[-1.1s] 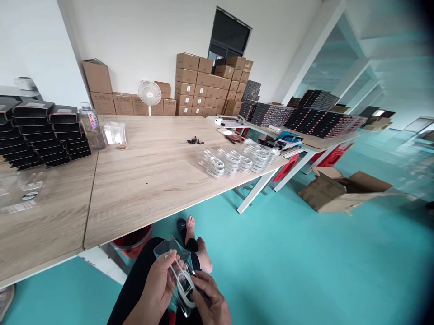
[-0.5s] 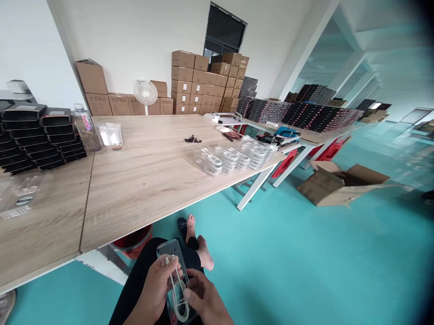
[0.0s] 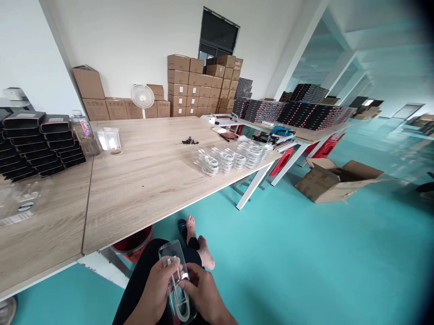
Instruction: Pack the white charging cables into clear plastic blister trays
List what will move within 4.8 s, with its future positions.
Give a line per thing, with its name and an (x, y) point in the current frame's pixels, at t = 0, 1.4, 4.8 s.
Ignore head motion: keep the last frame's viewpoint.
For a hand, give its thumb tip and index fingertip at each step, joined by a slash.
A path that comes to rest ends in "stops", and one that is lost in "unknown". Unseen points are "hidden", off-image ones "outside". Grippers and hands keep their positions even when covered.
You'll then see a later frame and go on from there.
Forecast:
clear plastic blister tray: (176, 275) (160, 299) (251, 269)
coiled white charging cable: (180, 296) (159, 317) (249, 275)
left hand: (181, 255)/(177, 265) (165, 305)/(165, 279) (168, 297)/(166, 289)
right hand: (179, 285)/(180, 273) (170, 287)/(172, 260) (255, 274)/(255, 276)

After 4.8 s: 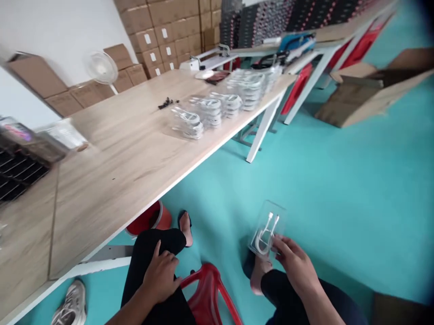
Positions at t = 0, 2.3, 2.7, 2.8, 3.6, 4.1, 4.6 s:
clear plastic blister tray: (267, 229) (309, 292) (270, 238) (260, 244) (189, 307) (193, 301) (201, 314)
coiled white charging cable: (264, 237) hidden (269, 243) (258, 251) (187, 323) (192, 315) outside
round black-and-white label disc: hidden hidden (226, 228) (229, 235) (186, 312) (194, 318) (201, 323)
right hand: (272, 234)/(273, 235) (264, 233)/(262, 237) (278, 238)/(279, 241) (268, 244)/(270, 246) (191, 317)/(203, 302) (200, 316)/(207, 297) (206, 316)/(213, 301)

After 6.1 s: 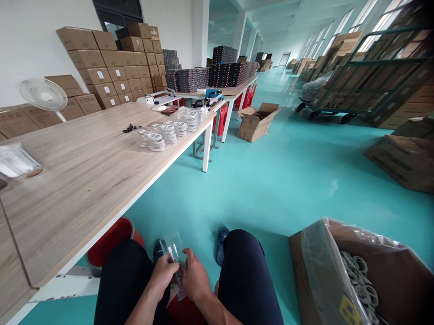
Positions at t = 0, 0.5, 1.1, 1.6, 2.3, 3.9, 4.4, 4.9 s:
clear plastic blister tray: (176, 262) (172, 265) (176, 270) (183, 279) (181, 276) (181, 280) (183, 272) (181, 270)
coiled white charging cable: (178, 271) (175, 276) (178, 279) (183, 286) (181, 284) (180, 293) (184, 281) (181, 278)
left hand: (182, 262)/(176, 262) (181, 264)/(175, 263) (176, 251)/(178, 247) (179, 255)/(176, 239) (180, 255)/(177, 239) (191, 273)/(188, 268) (181, 250)/(176, 234) (179, 250)/(175, 241)
right hand: (185, 267)/(182, 251) (183, 274)/(180, 252) (185, 256)/(181, 242) (185, 251)/(186, 253) (184, 251)/(185, 248) (183, 259)/(184, 267) (185, 245)/(184, 244) (184, 249)/(178, 242)

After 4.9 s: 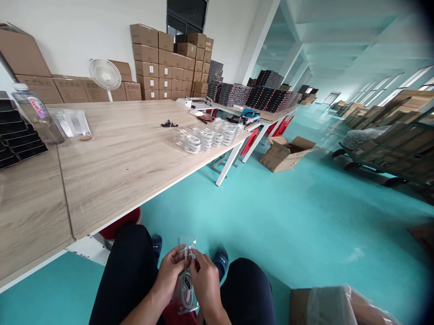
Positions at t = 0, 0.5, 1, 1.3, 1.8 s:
right hand: (194, 257)/(189, 248) (192, 257)/(184, 254) (191, 265)/(186, 251) stops

